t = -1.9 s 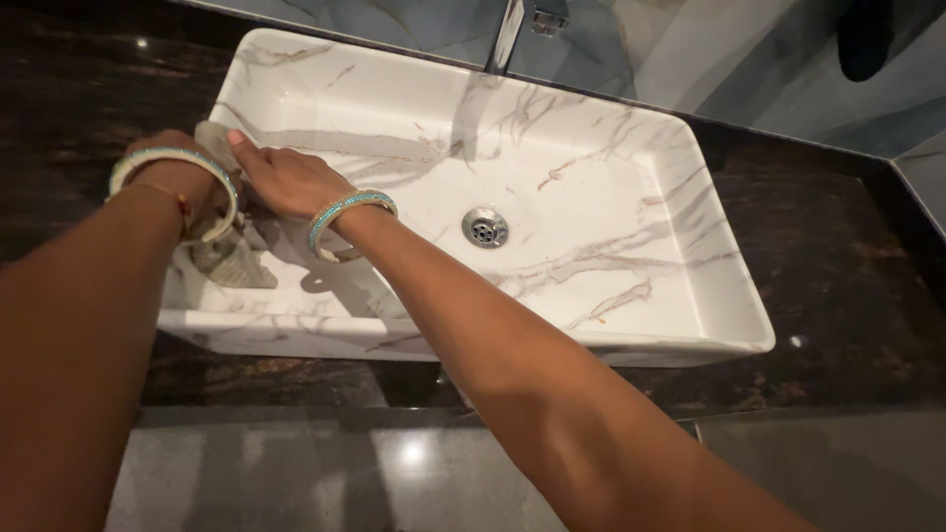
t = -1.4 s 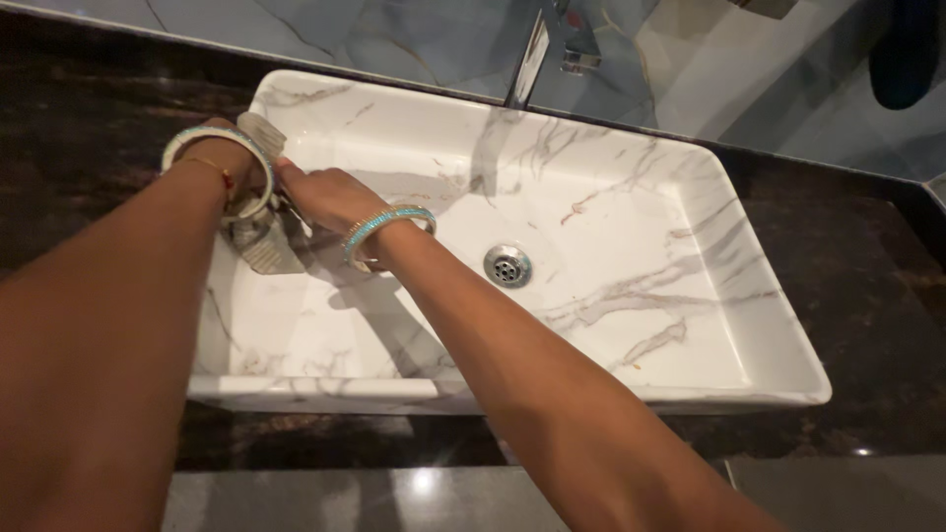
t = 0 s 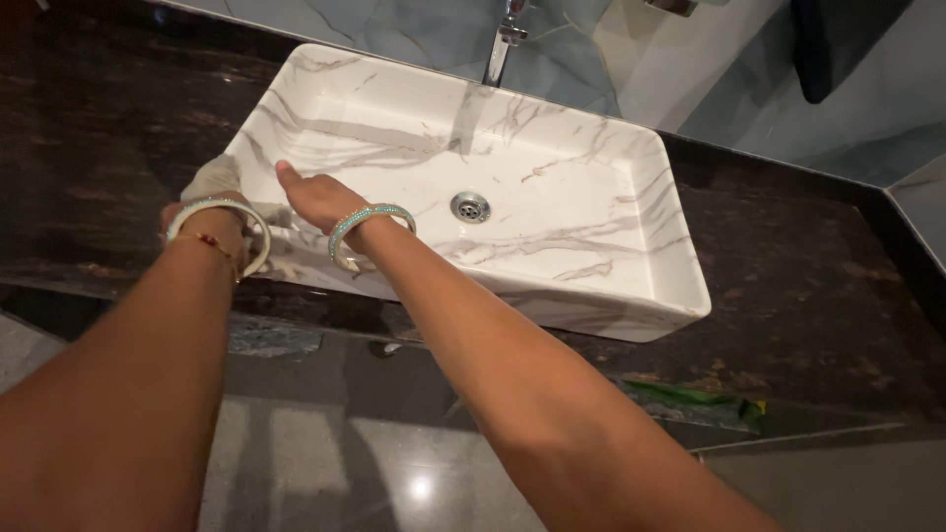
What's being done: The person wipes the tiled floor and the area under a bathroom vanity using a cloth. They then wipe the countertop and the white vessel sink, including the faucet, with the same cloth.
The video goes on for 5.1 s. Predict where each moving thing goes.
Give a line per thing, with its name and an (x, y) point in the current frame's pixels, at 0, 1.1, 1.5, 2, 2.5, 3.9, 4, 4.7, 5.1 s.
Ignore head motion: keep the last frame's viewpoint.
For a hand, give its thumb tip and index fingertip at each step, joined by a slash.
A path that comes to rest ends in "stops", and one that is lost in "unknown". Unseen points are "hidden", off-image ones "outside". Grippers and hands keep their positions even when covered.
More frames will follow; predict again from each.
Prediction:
beige cleaning cloth: (219, 189) (322, 270) (386, 272) (368, 278) (317, 284) (449, 276) (415, 262) (418, 238) (363, 221)
left hand: (253, 188)/(256, 208) (257, 198)/(348, 246) (320, 211)/(301, 225) (350, 188)/(327, 152) (317, 150)/(304, 129) (409, 212)/(391, 178) (396, 186)/(391, 175) (385, 169)/(389, 175) (347, 131)/(346, 149)
right hand: (283, 164)/(302, 194) (307, 256)/(319, 239) (406, 288)/(402, 245) (370, 275)/(378, 245) (313, 256)/(319, 244) (445, 286)/(458, 244) (404, 266)/(415, 235) (440, 181)/(433, 154) (457, 147)/(448, 149)

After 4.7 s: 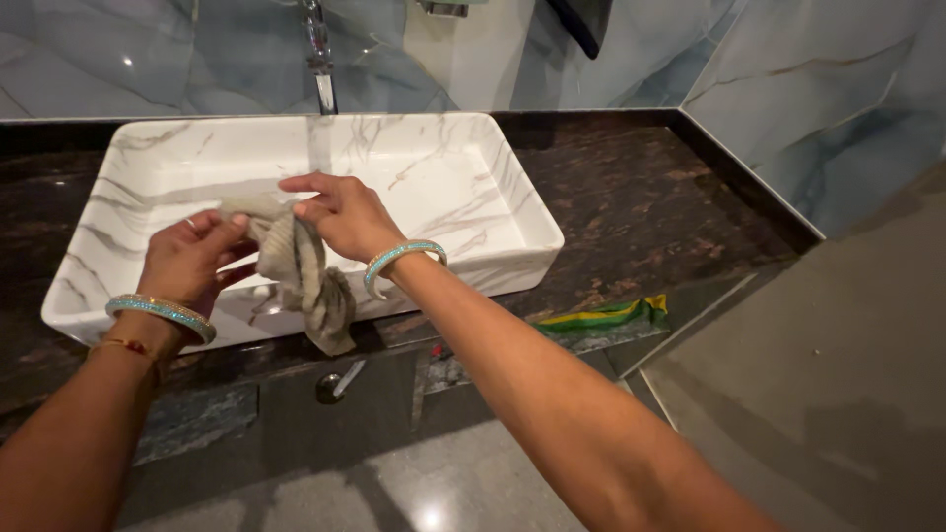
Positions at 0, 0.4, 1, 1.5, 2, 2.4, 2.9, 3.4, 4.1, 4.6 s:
beige cleaning cloth: (299, 266) (239, 268) (293, 311) (181, 309) (196, 319) (315, 309) (463, 281) (468, 274) (299, 303) (146, 331)
left hand: (242, 215)/(250, 219) (194, 193)/(200, 209) (269, 269)/(262, 263) (154, 290)/(138, 313) (174, 324)/(151, 302) (303, 307)/(278, 291) (432, 262)/(437, 249) (439, 260)/(444, 247) (284, 320)/(259, 295) (135, 342)/(143, 291)
right hand: (299, 210)/(285, 189) (301, 176)/(296, 181) (278, 261)/(282, 260) (163, 299)/(181, 297) (201, 306)/(208, 295) (324, 294)/(332, 275) (480, 268)/(489, 256) (491, 270)/(494, 252) (323, 301)/(322, 279) (173, 306)/(175, 305)

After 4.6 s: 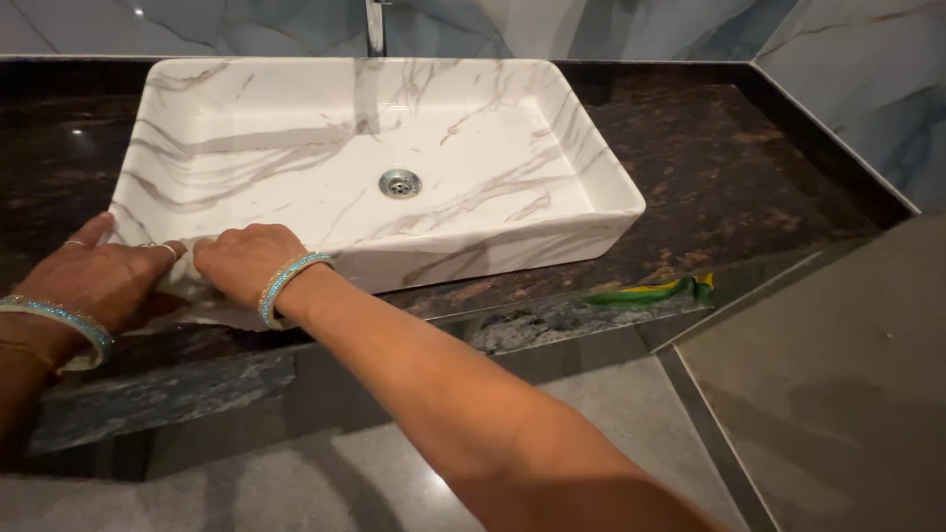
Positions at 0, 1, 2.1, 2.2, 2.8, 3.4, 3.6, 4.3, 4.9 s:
beige cleaning cloth: (189, 290) (384, 262) (448, 199) (420, 201) (312, 111) (298, 214) (325, 195) (306, 208) (281, 135)
left hand: (178, 301)/(184, 247) (347, 274)/(348, 245) (388, 211)/(379, 188) (369, 200)/(352, 176) (237, 93)/(226, 75) (219, 224)/(218, 199) (208, 240)/(218, 192) (211, 214)/(225, 168) (207, 143)/(197, 93)
right hand: (218, 263)/(218, 263) (405, 267)/(410, 239) (501, 159)/(495, 152) (481, 154)/(475, 149) (374, 91)/(355, 73) (311, 233)/(266, 193) (284, 241)/(256, 208) (312, 241)/(271, 222) (242, 152)/(232, 122)

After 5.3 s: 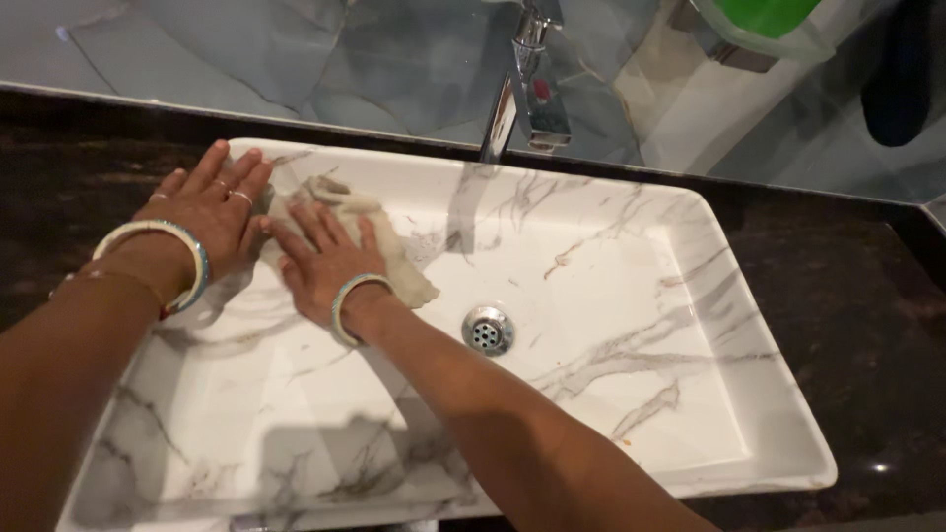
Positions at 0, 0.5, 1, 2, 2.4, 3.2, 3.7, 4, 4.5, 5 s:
beige cleaning cloth: (352, 244) (292, 348) (312, 310) (293, 325) (287, 388) (337, 252) (358, 244) (428, 261) (541, 295) (542, 330)
left hand: (265, 222)/(268, 163) (240, 193)/(209, 129) (221, 199)/(205, 155) (223, 201)/(208, 155) (218, 205)/(207, 156) (223, 207)/(212, 153) (229, 217)/(256, 165) (253, 248)/(250, 205) (417, 328)/(385, 251) (425, 367)/(413, 250)
right hand: (282, 269)/(276, 225) (260, 427)/(211, 403) (267, 370)/(230, 329) (246, 399)/(214, 350) (282, 477)/(226, 488) (277, 269)/(262, 229) (308, 254)/(298, 215) (397, 260)/(387, 219) (509, 305)/(509, 260) (507, 369)/(484, 326)

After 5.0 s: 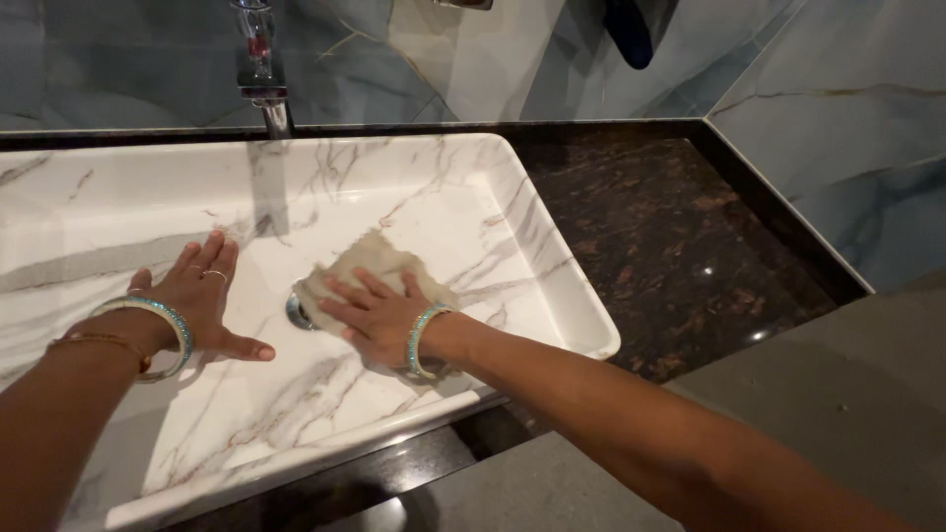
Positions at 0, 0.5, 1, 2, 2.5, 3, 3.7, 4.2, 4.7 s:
beige cleaning cloth: (375, 293) (349, 300) (366, 332) (306, 240) (387, 214) (457, 211) (419, 314) (251, 366) (45, 443)
left hand: (267, 360)/(231, 247) (265, 361)/(230, 242) (268, 361)/(233, 241) (271, 360)/(231, 241) (329, 327)/(271, 242) (373, 334)/(336, 236) (337, 353)/(333, 247) (222, 362)/(240, 245) (29, 342)/(24, 252)
right hand: (344, 338)/(317, 303) (333, 344)/(295, 320) (283, 323)/(303, 294) (262, 269)/(256, 225) (360, 229)/(358, 192) (430, 225)/(448, 191) (420, 343)/(407, 291) (270, 379)/(248, 363) (89, 441)/(42, 452)

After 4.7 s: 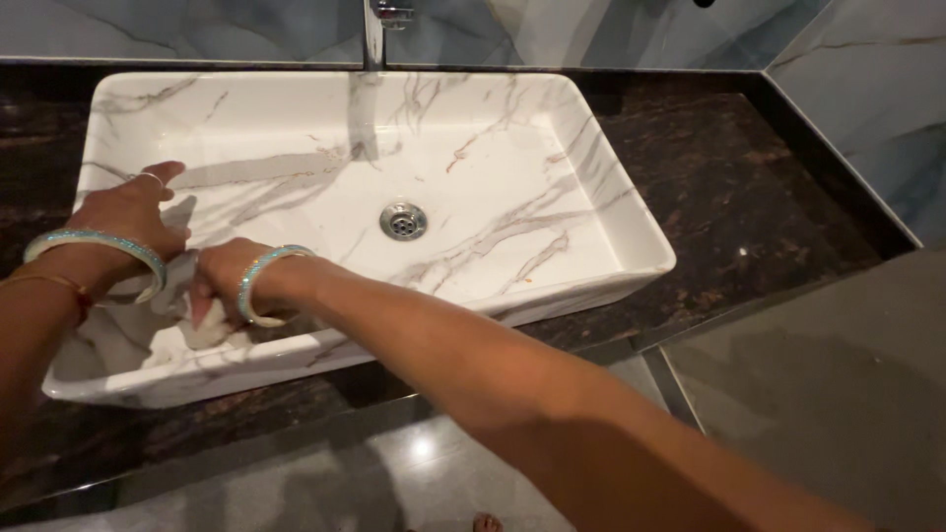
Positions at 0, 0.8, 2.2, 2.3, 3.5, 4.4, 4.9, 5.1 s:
beige cleaning cloth: (207, 313) (493, 273) (441, 41) (411, 8) outside outside outside outside
left hand: (183, 239)/(174, 166) (378, 242)/(376, 201) (399, 50)/(392, 28) (373, 10)/outside (402, 18)/outside outside (380, 45)/(347, 12) (383, 39)/(335, 2)
right hand: (237, 316)/(205, 321) (520, 283)/(501, 279) (506, 55)/(493, 59) (481, 20)/(468, 27) outside/(444, 40) (481, 3)/(458, 45) (477, 2)/(444, 50) outside/(428, 48)

